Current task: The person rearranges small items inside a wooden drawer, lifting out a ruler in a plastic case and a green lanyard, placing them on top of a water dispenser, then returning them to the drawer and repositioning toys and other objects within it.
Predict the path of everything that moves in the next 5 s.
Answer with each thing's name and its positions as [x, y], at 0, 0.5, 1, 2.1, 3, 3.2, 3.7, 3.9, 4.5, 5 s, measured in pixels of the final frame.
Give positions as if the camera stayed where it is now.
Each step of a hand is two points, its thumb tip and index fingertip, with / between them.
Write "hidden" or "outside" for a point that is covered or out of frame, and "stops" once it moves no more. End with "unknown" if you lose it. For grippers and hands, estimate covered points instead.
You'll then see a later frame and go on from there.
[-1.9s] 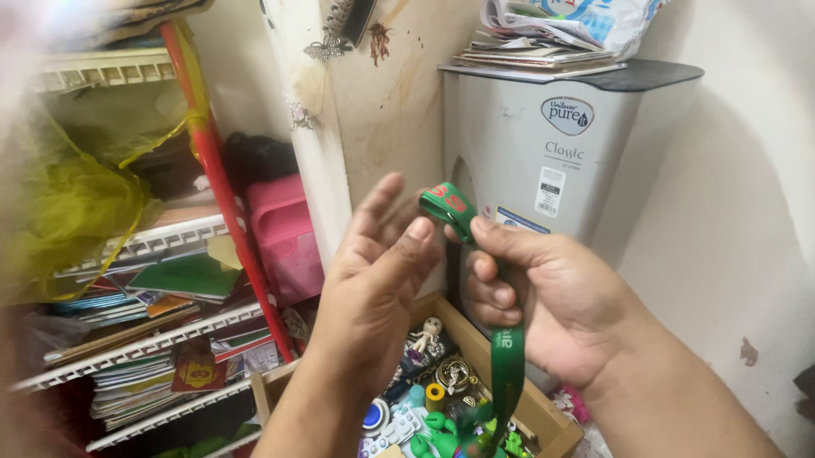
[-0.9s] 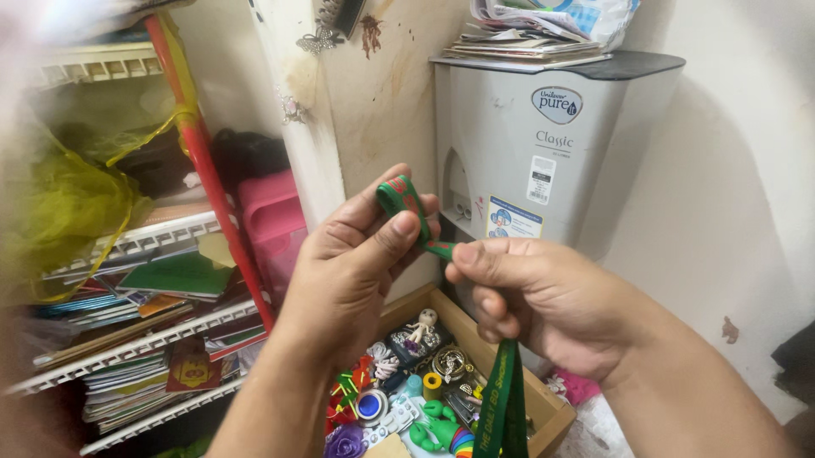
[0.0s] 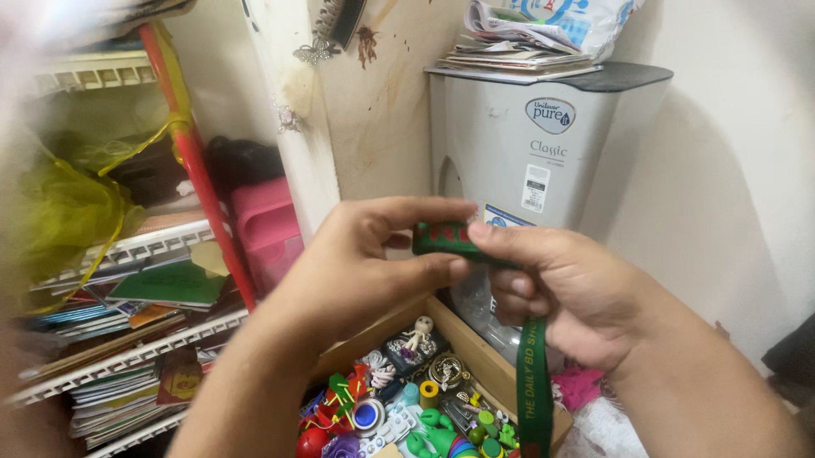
green lanyard: [465, 247] [455, 237] [455, 234] [463, 253] [486, 282] [485, 263] [468, 226] [470, 225] [468, 240] [496, 253]
left hand: [458, 268]/[471, 218] [473, 251]/[474, 202] [467, 254]/[459, 176] [459, 281]/[477, 229] [454, 297]/[485, 264] [464, 278]/[482, 224] [475, 252]/[476, 211] [476, 246]/[482, 215] [466, 246]/[473, 220] [495, 279]/[507, 230]
right hand: [485, 235]/[483, 248] [487, 219]/[481, 240] [487, 231]/[464, 233] [497, 264]/[493, 285] [497, 261]/[520, 284] [508, 251]/[524, 276] [505, 240]/[490, 259] [501, 242]/[491, 275] [510, 279]/[498, 307] [535, 276]/[520, 304]

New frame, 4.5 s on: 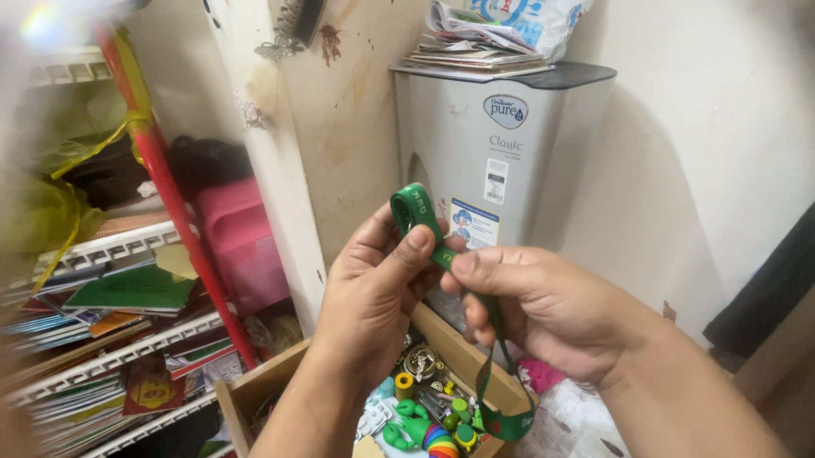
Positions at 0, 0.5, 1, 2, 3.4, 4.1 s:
green lanyard: [425, 226] [451, 237] [462, 263] [437, 250] [421, 231] [440, 237]
left hand: [423, 231]/[429, 207] [449, 260]/[462, 216] [453, 290]/[474, 252] [424, 256]/[434, 216] [393, 223]/[409, 199] [435, 257]/[442, 207]
right hand: [464, 261]/[455, 287] [487, 257]/[475, 283] [496, 270]/[487, 283] [464, 249]/[465, 271] [430, 239]/[422, 258] [454, 263]/[456, 278]

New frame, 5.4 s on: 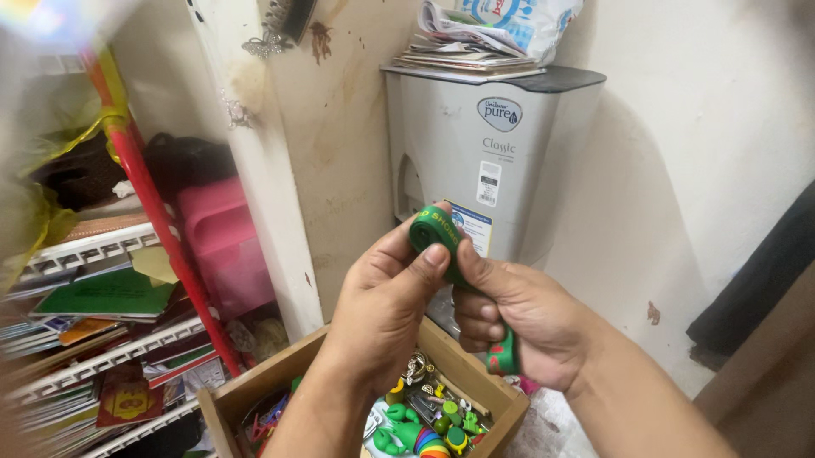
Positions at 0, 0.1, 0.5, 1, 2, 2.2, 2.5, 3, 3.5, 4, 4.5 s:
green lanyard: [437, 235] [436, 234] [425, 231] [414, 240] [428, 288] [414, 262] [400, 256] [398, 252] [396, 258] [386, 273] [392, 255]
left hand: [438, 249]/[447, 215] [438, 247]/[451, 218] [423, 239]/[434, 215] [408, 242]/[423, 234] [421, 298]/[428, 262] [404, 276]/[417, 250] [406, 266]/[407, 257] [391, 244]/[393, 245] [386, 252]/[391, 257] [364, 265]/[378, 269] [375, 255]/[391, 232]
right hand: [466, 245]/[458, 283] [466, 263]/[455, 291] [466, 266]/[461, 297] [474, 259]/[463, 288] [445, 268]/[450, 304] [446, 261]/[440, 289] [429, 266]/[433, 296] [433, 280]/[440, 268] [434, 273]/[447, 260] [438, 267]/[434, 279] [453, 246]/[441, 243]

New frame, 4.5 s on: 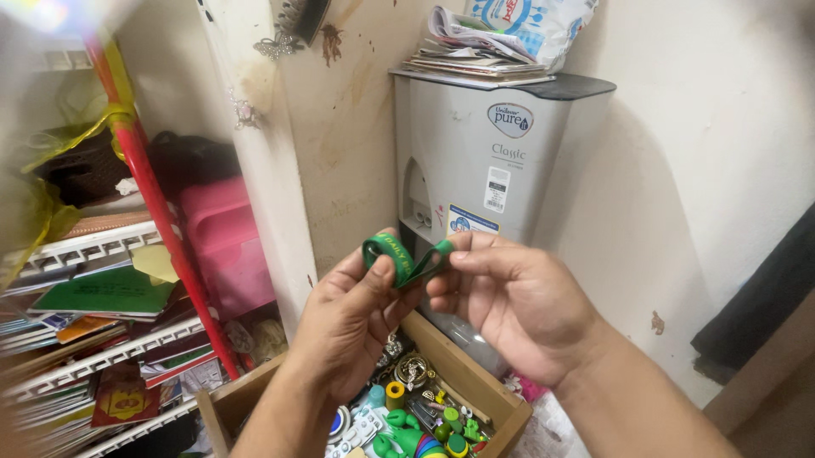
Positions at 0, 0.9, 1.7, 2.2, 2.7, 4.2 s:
green lanyard: [400, 261] [430, 280] [431, 281] [437, 286] [424, 271] [395, 423]
left hand: [383, 260]/[399, 237] [431, 293]/[453, 266] [432, 285]/[442, 301] [432, 307]/[418, 253] [425, 281]/[429, 273] [391, 438]/[391, 418]
right hand: [464, 252]/[451, 250] [468, 270]/[448, 271] [449, 265]/[457, 261] [449, 287]/[430, 277] [455, 283]/[450, 257] [411, 418]/[413, 403]

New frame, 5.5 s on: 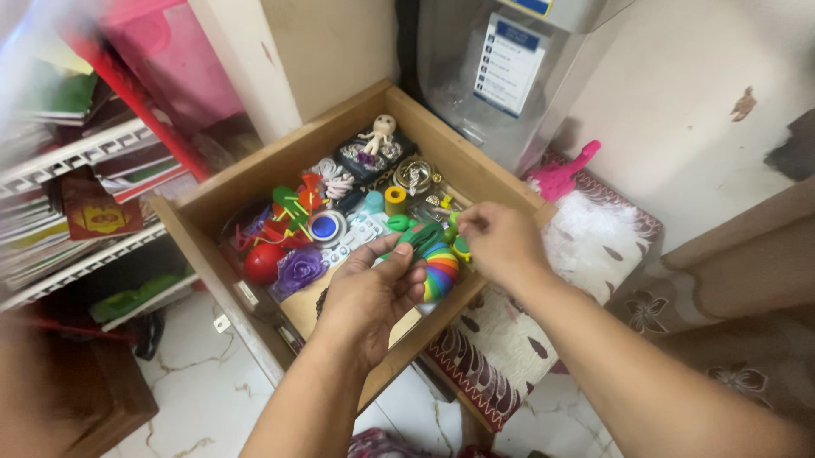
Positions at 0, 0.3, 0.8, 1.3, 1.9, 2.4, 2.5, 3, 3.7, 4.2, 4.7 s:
green lanyard: [420, 240] [406, 242] [370, 225] [373, 221] [386, 220] [390, 226] [385, 221] [363, 200] [357, 194] [361, 193] [364, 190]
left hand: [405, 248]/[404, 241] [394, 251]/[393, 246] [370, 233]/[359, 231] [372, 234]/[357, 228] [385, 238]/[377, 227] [387, 243]/[378, 231] [382, 240]/[371, 227] [361, 218]/[349, 206] [350, 213]/[346, 197] [353, 210]/[348, 194] [359, 208]/[349, 191]
right hand: [465, 226]/[463, 222] [462, 241]/[457, 239] [456, 239]/[456, 237] stops

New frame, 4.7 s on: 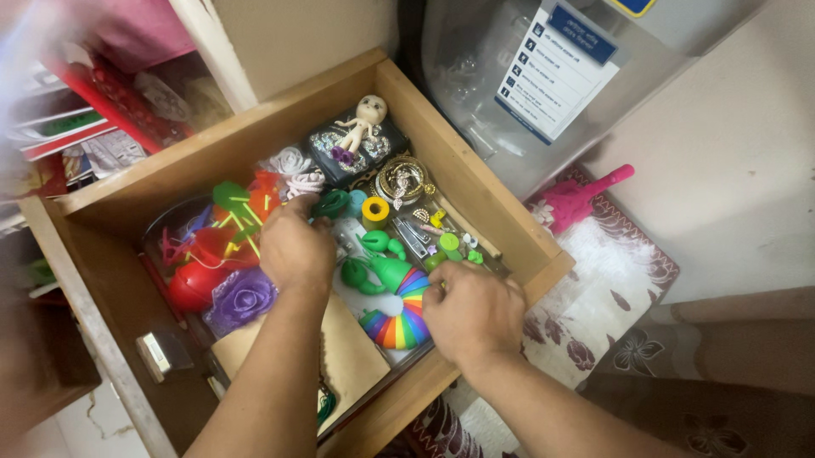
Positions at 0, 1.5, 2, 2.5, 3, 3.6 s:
left hand: [323, 223]/[313, 199] [329, 232]/[313, 212] [323, 229]/[316, 211] [366, 240]/[346, 223] [354, 245]/[327, 214] [355, 261]/[323, 230]

